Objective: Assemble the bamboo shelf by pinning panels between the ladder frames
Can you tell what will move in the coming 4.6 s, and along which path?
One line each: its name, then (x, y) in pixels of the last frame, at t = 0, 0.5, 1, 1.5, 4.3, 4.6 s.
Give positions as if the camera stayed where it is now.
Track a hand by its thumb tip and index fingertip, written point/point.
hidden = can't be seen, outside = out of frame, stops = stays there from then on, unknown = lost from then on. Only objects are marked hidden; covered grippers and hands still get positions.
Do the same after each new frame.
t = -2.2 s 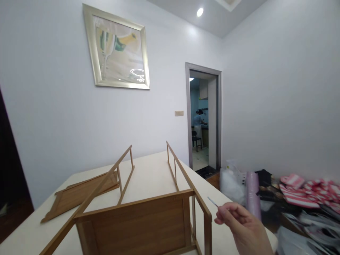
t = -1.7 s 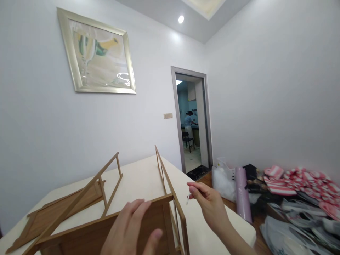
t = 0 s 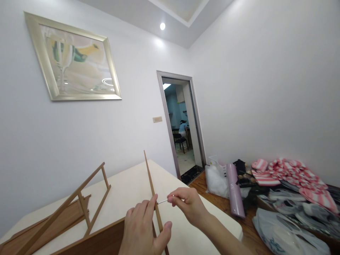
partly assembled bamboo shelf: (104, 242) (102, 243) (103, 243) (102, 244) (85, 247) (87, 245)
small silver hex key: (164, 200) (163, 200) (164, 200) (164, 200) outside outside
left hand: (163, 218)/(157, 197) (163, 219)/(157, 196) (163, 218)/(157, 196) (164, 218)/(158, 196) outside outside
right hand: (168, 198)/(168, 202) (169, 192)/(168, 188) (170, 190)/(169, 188) (172, 195)/(169, 189) (91, 230)/(100, 220) (94, 229)/(102, 219)

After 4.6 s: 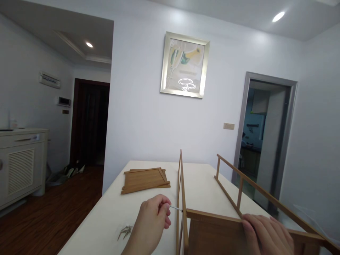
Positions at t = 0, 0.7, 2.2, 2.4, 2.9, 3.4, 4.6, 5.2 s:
partly assembled bamboo shelf: (236, 235) (237, 236) (252, 243) (252, 244) (252, 243) (253, 244) (253, 248) (252, 248)
left hand: (167, 204)/(171, 208) (167, 209)/(171, 214) (168, 207)/(169, 213) (170, 207)/(169, 213) (173, 204)/(166, 211) (175, 204)/(166, 206) (171, 199)/(175, 206) (173, 209)/(175, 210)
right hand: (245, 225)/(244, 219) (245, 226)/(243, 218) (191, 235)/(201, 210) stops

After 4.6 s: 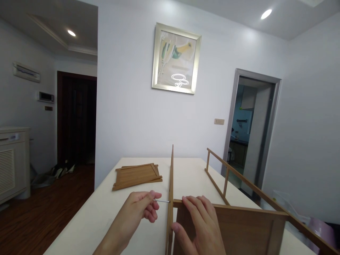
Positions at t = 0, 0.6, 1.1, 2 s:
left hand: (157, 190)/(161, 197) (159, 199)/(161, 200) (155, 199)/(161, 202) (159, 197)/(160, 197)

